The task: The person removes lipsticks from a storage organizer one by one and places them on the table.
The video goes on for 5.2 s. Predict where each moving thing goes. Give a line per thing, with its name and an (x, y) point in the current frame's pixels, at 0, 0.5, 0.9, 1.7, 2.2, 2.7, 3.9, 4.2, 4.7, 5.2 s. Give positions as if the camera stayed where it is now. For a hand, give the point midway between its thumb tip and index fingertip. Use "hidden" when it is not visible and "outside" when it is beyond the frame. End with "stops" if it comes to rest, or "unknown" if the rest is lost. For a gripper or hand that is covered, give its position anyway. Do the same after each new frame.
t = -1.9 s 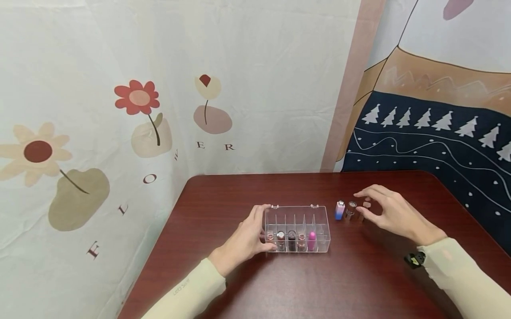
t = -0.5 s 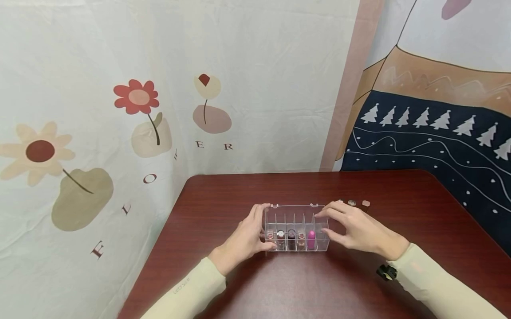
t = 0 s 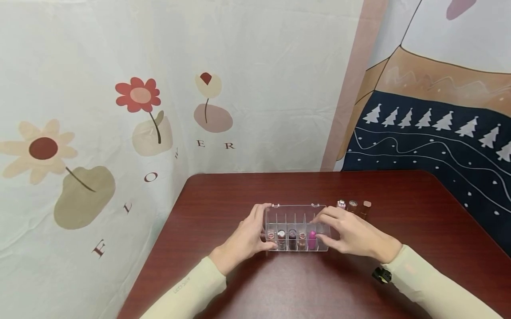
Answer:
bright pink lipstick: (313, 239) (313, 239) (313, 239) (313, 240) (314, 239) (318, 231) (339, 216) (346, 215) (359, 214) (370, 216)
right hand: (311, 232) (308, 234) (306, 236) (307, 237) (309, 235) (312, 228) (334, 211) (343, 210) (354, 210) (364, 210)

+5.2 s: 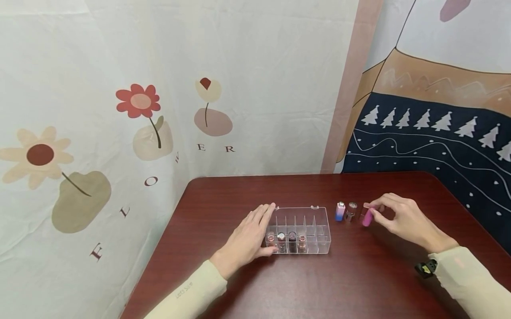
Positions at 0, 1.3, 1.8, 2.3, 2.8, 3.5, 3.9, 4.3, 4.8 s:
right hand: (363, 212) (370, 209) (370, 208) (361, 208) (341, 213) (312, 224) (300, 234) (294, 239) (294, 240)

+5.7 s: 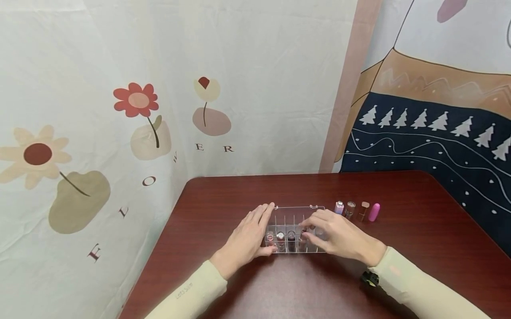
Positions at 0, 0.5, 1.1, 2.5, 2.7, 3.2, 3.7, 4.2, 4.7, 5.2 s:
clear rose-gold lipstick: (303, 238) (305, 235) (312, 228) (339, 215) (340, 218) (340, 222) (341, 224) (342, 222) stops
right hand: (297, 234) (299, 229) (306, 222) (337, 210) (338, 212) (337, 216) (335, 217) (335, 217) (329, 217) (310, 225)

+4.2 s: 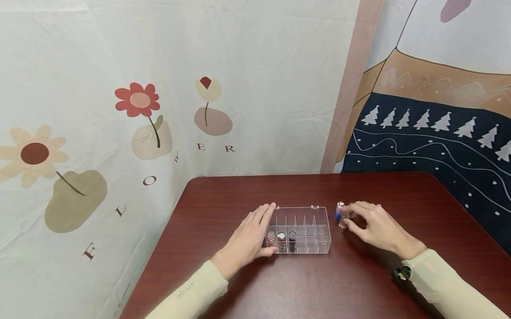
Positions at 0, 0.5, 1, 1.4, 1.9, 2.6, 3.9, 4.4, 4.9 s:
black lipstick: (292, 242) (292, 242) (292, 242) (292, 242) (292, 242) (293, 242) (303, 227) (320, 220) (340, 212)
right hand: (336, 218) (330, 218) (311, 226) (295, 232) (284, 238) (282, 238) (299, 221) (314, 214) (337, 206)

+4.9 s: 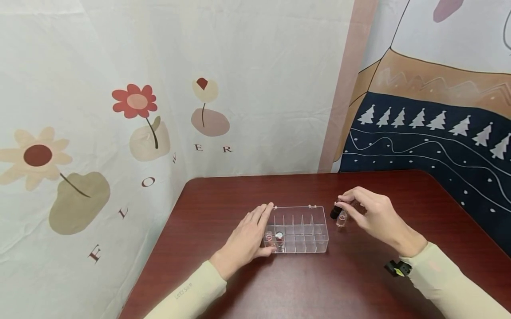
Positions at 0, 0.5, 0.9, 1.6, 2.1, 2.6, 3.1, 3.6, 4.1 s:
black lipstick: (336, 211) (352, 208) (356, 212) (354, 218) stops
right hand: (333, 206) (349, 203) (353, 206) (348, 215) (346, 218) (346, 217) (346, 215) (335, 214) (317, 218)

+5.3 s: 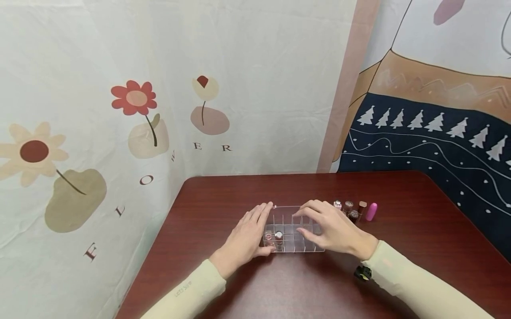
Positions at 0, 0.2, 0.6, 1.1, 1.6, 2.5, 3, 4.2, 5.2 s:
silver-capped lipstick: (279, 241) (279, 241) (279, 241) (279, 241) (279, 241) (279, 240) (280, 239) (287, 230) (310, 220)
right hand: (290, 226) (288, 227) (283, 229) (276, 232) (271, 235) (269, 237) (269, 237) (280, 223) (306, 216)

